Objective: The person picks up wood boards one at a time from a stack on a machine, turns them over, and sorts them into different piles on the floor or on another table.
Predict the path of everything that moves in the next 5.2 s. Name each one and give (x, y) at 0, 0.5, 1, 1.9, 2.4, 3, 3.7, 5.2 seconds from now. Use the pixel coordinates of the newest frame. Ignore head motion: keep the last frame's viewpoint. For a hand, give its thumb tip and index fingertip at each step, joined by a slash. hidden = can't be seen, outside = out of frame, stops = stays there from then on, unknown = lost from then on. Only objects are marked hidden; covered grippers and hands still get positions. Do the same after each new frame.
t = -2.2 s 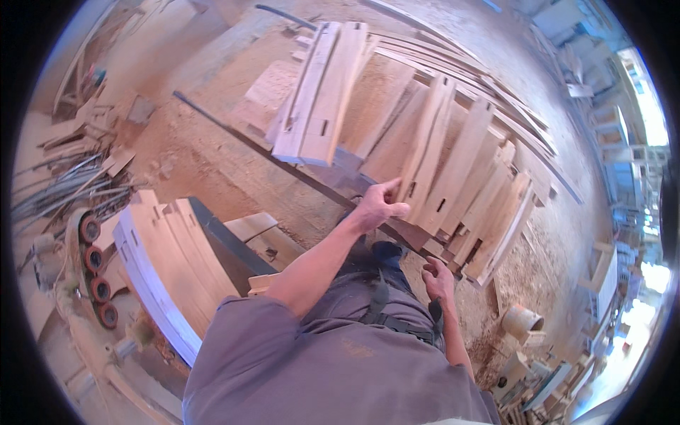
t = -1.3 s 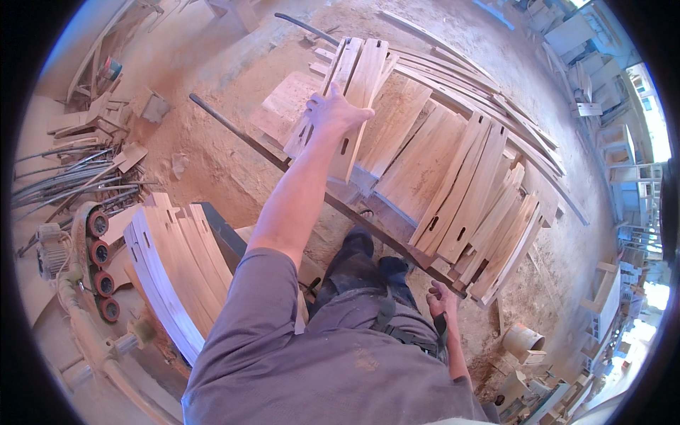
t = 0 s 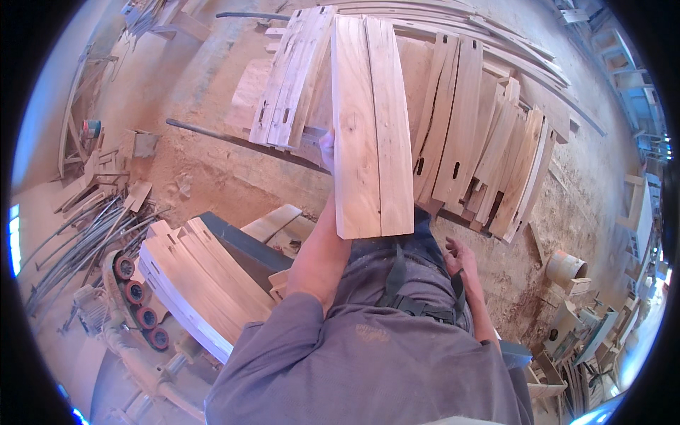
tan slotted wood board: (356, 125) (354, 113) (376, 112) stops
pale split slotted wood board: (391, 125) (385, 114) (355, 94) (330, 100) (339, 105) (333, 106) (326, 110) (330, 118)
left hand: (324, 131)/(357, 105) (328, 111)/(360, 100) (358, 130)/(334, 112) (303, 166)/(282, 160) (323, 177)/(285, 162) (322, 178)/(289, 164) (326, 179)/(289, 165) (332, 185)/(348, 177)
right hand: (445, 253)/(448, 237) (442, 250)/(445, 233) (441, 247)/(442, 228) (445, 250)/(447, 232) (446, 252)/(447, 235) (444, 252)/(445, 234) (430, 218)/(422, 205) (384, 150)/(377, 136)

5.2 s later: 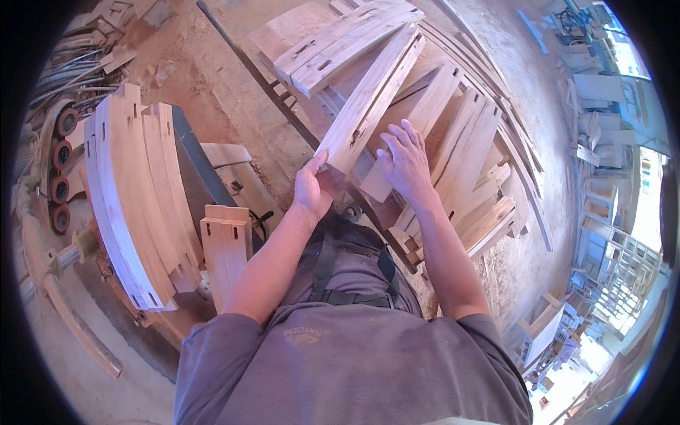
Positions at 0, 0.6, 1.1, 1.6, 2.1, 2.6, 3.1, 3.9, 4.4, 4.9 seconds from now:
tan slotted wood board: (420, 123) (428, 137) (438, 132) (428, 149) stops
pale split slotted wood board: (372, 96) (349, 108) (358, 106) stops
bundle of tan slotted boards: (226, 260) (226, 260) (234, 267) (246, 271) (194, 241) (203, 277) (193, 314) (200, 321) (228, 318) (236, 320)
left hand: (320, 151)/(336, 153) (325, 151)/(337, 160) (259, 269)/(221, 253) (259, 285)/(220, 259) (166, 272)/(170, 221) (156, 277)/(152, 234) (163, 298)/(159, 268) (181, 283)/(182, 265) (177, 276)/(180, 259) (182, 291)/(174, 253)
right hand: (384, 151)/(387, 136) (421, 141)/(419, 137) (415, 139)/(413, 135) (408, 142)/(405, 137) (326, 234)/(315, 211) (349, 275)/(300, 267) (344, 337)/(294, 298) (329, 360)/(288, 299) (334, 359)/(293, 297) (280, 320)/(260, 272)

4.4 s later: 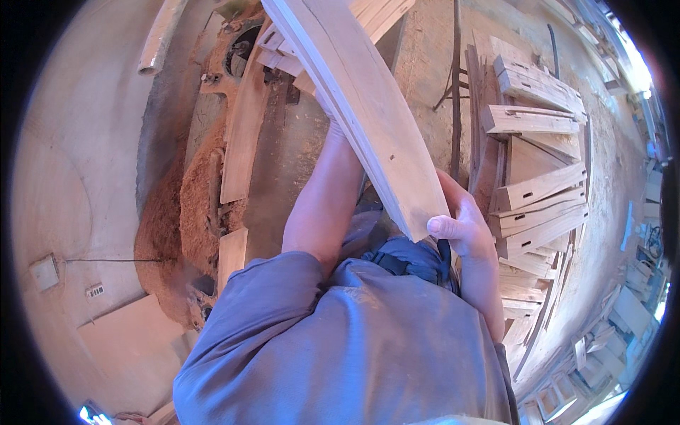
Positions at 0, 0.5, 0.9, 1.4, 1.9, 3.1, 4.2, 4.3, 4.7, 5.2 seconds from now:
bundle of tan slotted boards: (361, 112) (377, 114) (397, 90) (398, 104) (333, 153) (271, 203) (271, 203) (271, 203) (271, 203) hidden
bundle of pale curved slotted boards: (310, 14) (310, 14) (310, 14) (310, 14) (310, 14) (330, 1) (354, 100) (354, 122) (344, 149) (347, 150)
left hand: (318, 67)/(346, 58) (333, 65)/(365, 43) (351, 63)/(366, 52) (414, 124)/(396, 76) (346, 180)/(336, 136) (310, 26)/(265, 11) (375, 110)/(368, 55) (372, 134)/(368, 82) (346, 168)/(339, 124) (282, 206)/(255, 199)
right hand: (430, 228)/(421, 161) (419, 151)/(425, 115) (417, 163)/(443, 105) (397, 172)/(399, 150) (426, 187)/(428, 171) (396, 91)/(393, 86) (481, 36)/(458, 32) (466, 58)/(451, 53) (431, 102)/(422, 93) (433, 95)/(424, 89)

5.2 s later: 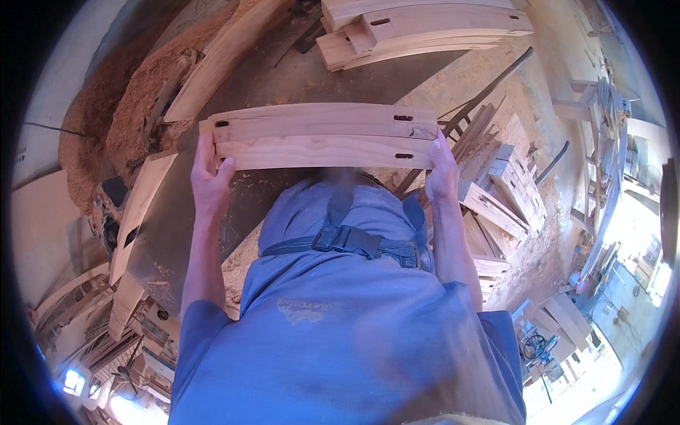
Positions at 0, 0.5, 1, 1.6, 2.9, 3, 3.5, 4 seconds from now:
curved slotted wood board: (446, 23) (446, 23) (446, 23) (454, 24) (516, 125) (512, 123) (496, 107) (491, 79)
curved slotted wood board: (409, 3) (409, 3) (409, 3) (409, 3) (400, 16) (402, 21) (397, 27) (417, 23)
left hand: (228, 157)/(204, 131) (215, 148)/(192, 135) (370, 51)/(362, 2) (405, 61)/(399, 25) outside outside/(424, 5) (423, 26)/outside (445, 30)/outside
right hand: (437, 141)/(433, 126) (427, 142)/(427, 127) (420, 144)/(423, 134) (426, 45)/(429, 50) (486, 171)/(489, 149) (483, 170)/(484, 145) (466, 150)/(463, 125) (453, 119)/(457, 101)

